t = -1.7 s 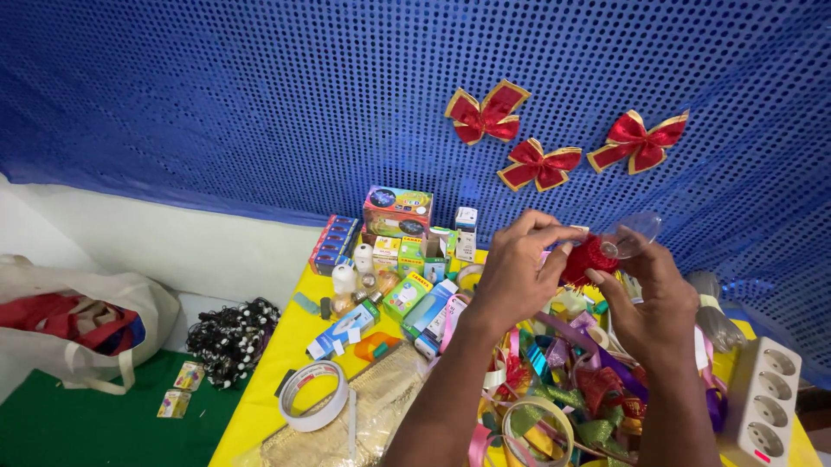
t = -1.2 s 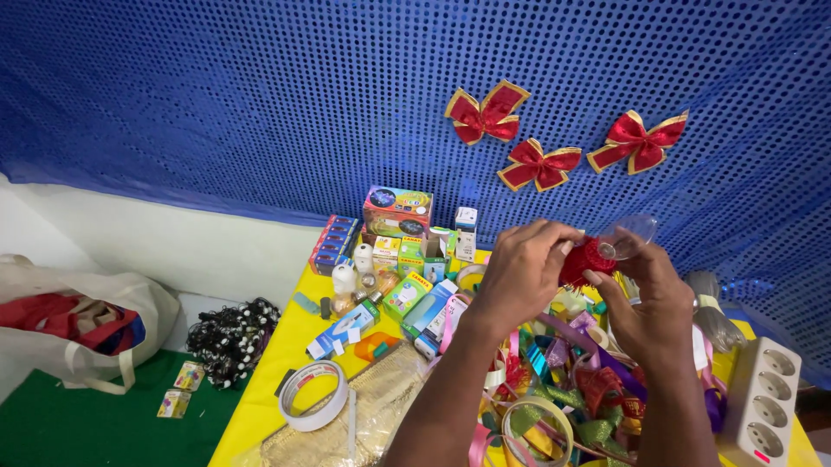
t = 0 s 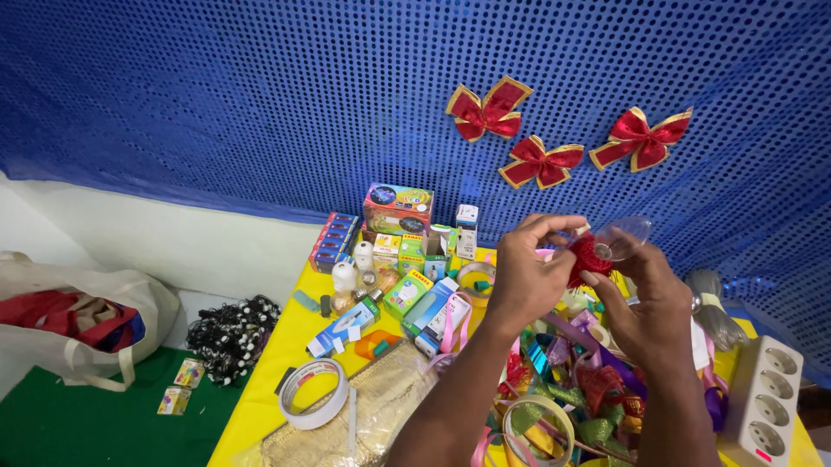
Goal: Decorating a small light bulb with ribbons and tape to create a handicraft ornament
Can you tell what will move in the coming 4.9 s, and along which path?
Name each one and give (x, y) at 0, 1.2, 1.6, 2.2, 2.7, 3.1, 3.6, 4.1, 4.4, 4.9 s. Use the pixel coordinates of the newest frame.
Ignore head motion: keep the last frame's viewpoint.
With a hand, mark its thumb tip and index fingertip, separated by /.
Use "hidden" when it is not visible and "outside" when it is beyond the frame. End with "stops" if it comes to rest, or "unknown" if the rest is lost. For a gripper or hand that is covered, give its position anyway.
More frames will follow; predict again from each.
clear candle bulb with green socket: (622, 239) (623, 240) (624, 239) (632, 237) (647, 248) (649, 248) (652, 247) (645, 239) (620, 216) (622, 224)
red fringe trim: (588, 259) (582, 261) (582, 261) (590, 261) (600, 269) (603, 267) (602, 270) (598, 266) (585, 248) (588, 261)
left hand: (571, 251)/(585, 224) (605, 271)/(609, 240) (604, 269)/(603, 241) (604, 267)/(609, 232) (614, 276)/(623, 240) (612, 274)/(623, 239) (617, 281)/(624, 246) (605, 270)/(617, 235) (590, 244)/(599, 214) (582, 237)/(589, 230)
right hand: (586, 276)/(607, 238) (601, 272)/(611, 234) (596, 271)/(610, 235) (623, 267)/(671, 223) (641, 264)/(660, 237) (647, 263)/(662, 238) (643, 259)/(677, 235) (636, 265)/(670, 229) (589, 268)/(609, 233) (563, 285)/(590, 244)

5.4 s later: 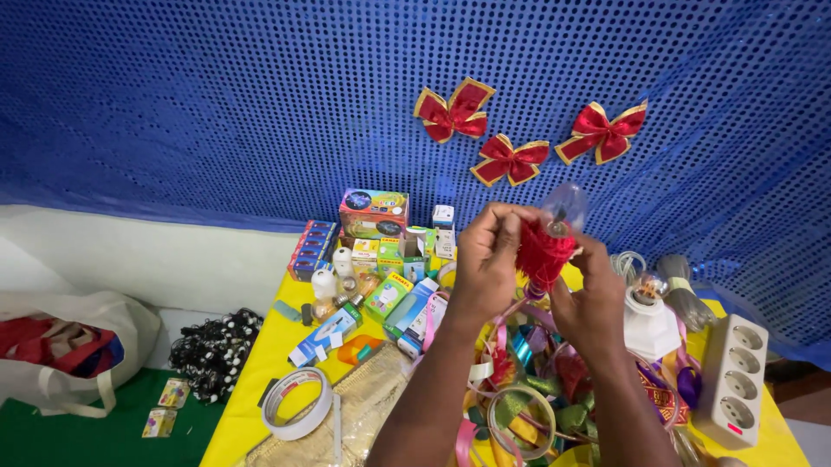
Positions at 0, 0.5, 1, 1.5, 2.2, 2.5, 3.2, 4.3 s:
clear candle bulb with green socket: (562, 211) (560, 204) (570, 194) (576, 193) (551, 208) (532, 224) (526, 238) (545, 219)
red fringe trim: (544, 253) (548, 246) (556, 241) (563, 239) (547, 249) (534, 249) (560, 265) (543, 252)
left hand: (515, 214)/(536, 221) (562, 273)/(545, 245) (542, 248)/(541, 244) (538, 251)/(548, 245) (524, 247)/(526, 243) (555, 269)/(538, 242) (550, 273)/(551, 251) (552, 258)/(538, 212)
right hand: (549, 265)/(566, 236) (562, 266)/(573, 233) (556, 261)/(578, 227) (554, 260)/(576, 226) (543, 264)/(557, 238) (535, 278)/(557, 242) (613, 265)/(608, 233) (543, 273)/(550, 230)

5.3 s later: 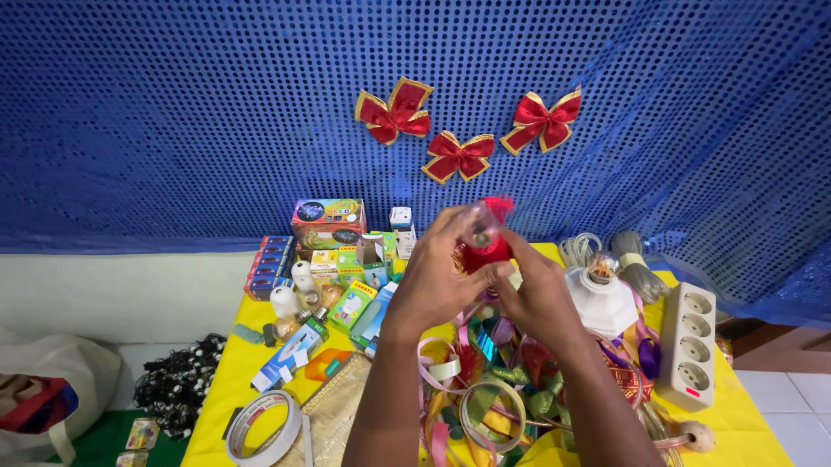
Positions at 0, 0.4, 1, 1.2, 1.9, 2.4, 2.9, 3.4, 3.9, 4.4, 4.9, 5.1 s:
clear candle bulb with green socket: (479, 227) (474, 247) (408, 203) (400, 198) (497, 239) (485, 241) (473, 244) (394, 190) (474, 242) (487, 222) (486, 238) (474, 226)
red fringe trim: (487, 241) (514, 232) (495, 288) (443, 308) (476, 289) (482, 253) (515, 259) (465, 343) (473, 277) (473, 277) (490, 275) (494, 266)
purple and yellow striped tube: hidden hidden (468, 268) (466, 266) (477, 280) (486, 290) (485, 293) (463, 264) (477, 277) (490, 289) stops
left hand: (513, 269)/(490, 206) (513, 274)/(518, 249) (395, 219)/(441, 213) (396, 213)/(429, 208) (484, 277)/(492, 245) (467, 226)/(462, 223) (497, 270)/(501, 259) (428, 212)/(429, 207) (474, 280)/(493, 221) (464, 227)/(465, 220) (500, 261)/(507, 241) (496, 255)/(486, 244)
right hand: (492, 273)/(492, 232) (517, 258)/(520, 220) (577, 369)/(528, 337) (534, 465)/(482, 436) (495, 281)/(494, 237) (485, 284)/(484, 224) (498, 282)/(519, 209) (569, 428)/(585, 401) (481, 284)/(483, 258) (493, 272)/(489, 248) (482, 282)/(500, 220) (490, 262)/(494, 246)

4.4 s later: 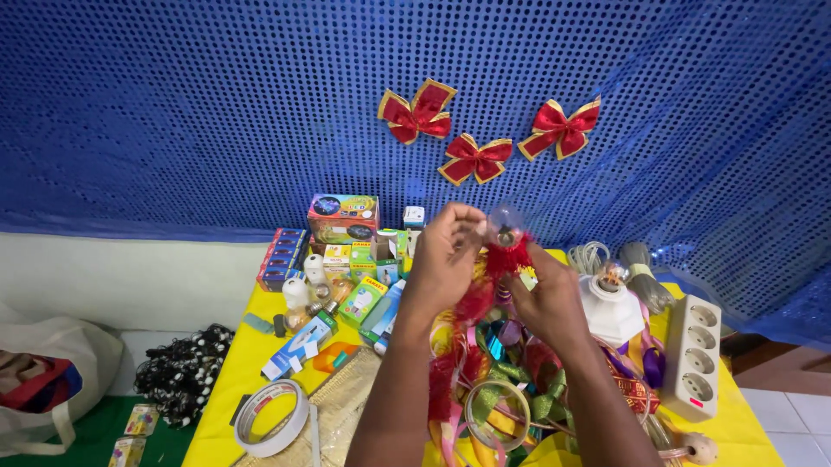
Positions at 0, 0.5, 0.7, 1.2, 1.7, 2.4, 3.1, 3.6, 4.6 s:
clear candle bulb with green socket: (504, 227) (508, 241) (496, 229) (455, 191) (467, 191) (533, 214) (507, 241) (500, 243) (505, 219)
red fringe trim: (488, 280) (507, 278) (512, 269) (491, 273) (471, 271) (507, 272) (504, 274) (533, 264) (491, 276)
purple and yellow striped tube: (504, 293) (504, 290) (504, 288) (492, 269) (493, 262) (500, 276) (508, 293) stops
left hand: (484, 230)/(484, 223) (521, 264)/(528, 245) (516, 258)/(507, 247) (479, 220)/(478, 218) (479, 225)/(486, 211) (512, 280)/(516, 265) (518, 272)/(529, 243) (514, 271)/(522, 248) (505, 250)/(510, 227)
right hand: (507, 277)/(504, 253) (497, 285)/(518, 225) (506, 266)/(511, 251) (497, 304)/(504, 263) (501, 278)/(508, 260) (519, 264)/(531, 244) (514, 284)/(515, 236) (553, 260)/(563, 255) (514, 279)/(526, 238)

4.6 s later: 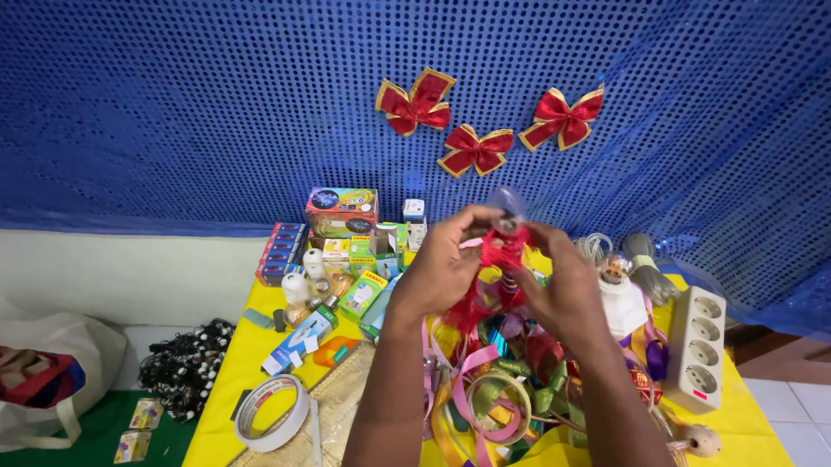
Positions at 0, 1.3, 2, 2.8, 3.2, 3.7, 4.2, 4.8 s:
clear candle bulb with green socket: (506, 211) (482, 236) (500, 237) (496, 205) (527, 213) (542, 213) (543, 219) (577, 209)
red fringe trim: (492, 270) (485, 280) (500, 291) (488, 297) (498, 295) (507, 291) (507, 287) (519, 284)
purple and yellow striped tube: (510, 282) hidden hidden (512, 249) (522, 253) (533, 254) (533, 257) (542, 257)
left hand: (506, 243)/(512, 220) (482, 220)/(470, 210) (511, 266)/(515, 240) (497, 236)/(499, 226) (516, 234)/(513, 211) (526, 238)/(522, 232) (516, 230)/(516, 231) (526, 240)/(525, 243)
right hand: (516, 272)/(528, 231) (504, 277)/(499, 259) (519, 269)/(522, 241) (503, 275)/(491, 272) (516, 255)/(520, 266) (529, 246)/(541, 228) (526, 255)/(536, 239) (554, 244)/(559, 225)

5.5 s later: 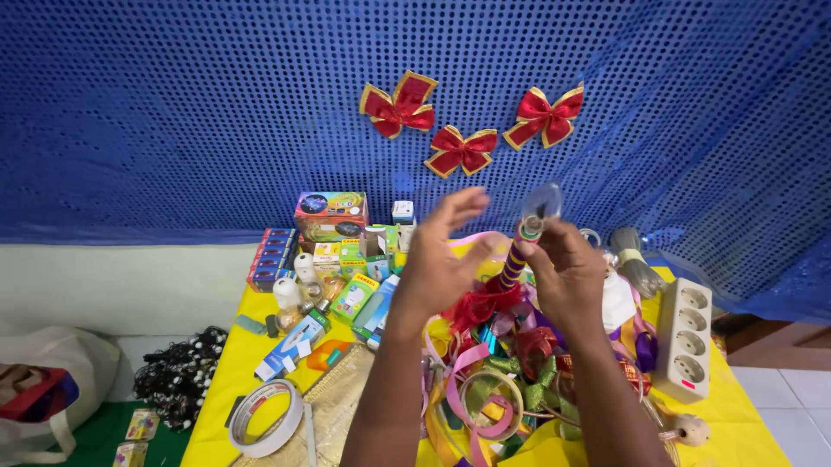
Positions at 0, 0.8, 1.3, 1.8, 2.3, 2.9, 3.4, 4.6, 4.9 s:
clear candle bulb with green socket: (539, 210) (509, 219) (506, 216) (498, 223) (459, 210) (429, 205) (444, 199) (424, 209) (402, 203)
purple and yellow striped tube: (514, 265) (503, 275) (498, 284) (492, 279) (485, 269) (485, 273) (501, 280) (508, 276) (499, 274)
left hand: (500, 238)/(483, 191) (520, 238)/(504, 201) (518, 241)/(494, 198) (511, 250)/(480, 207) (492, 242)/(452, 203) (476, 232)/(436, 200) (488, 219)/(453, 196) (451, 224)/(432, 193) (422, 214)/(408, 191)
right hand: (522, 246)/(532, 223) (503, 254)/(515, 227) (494, 257)/(515, 241) (484, 267)/(505, 251) (478, 269)/(494, 247) (476, 265)/(494, 241) (517, 248)/(519, 244) (522, 250)/(527, 241) (496, 256)/(512, 234)

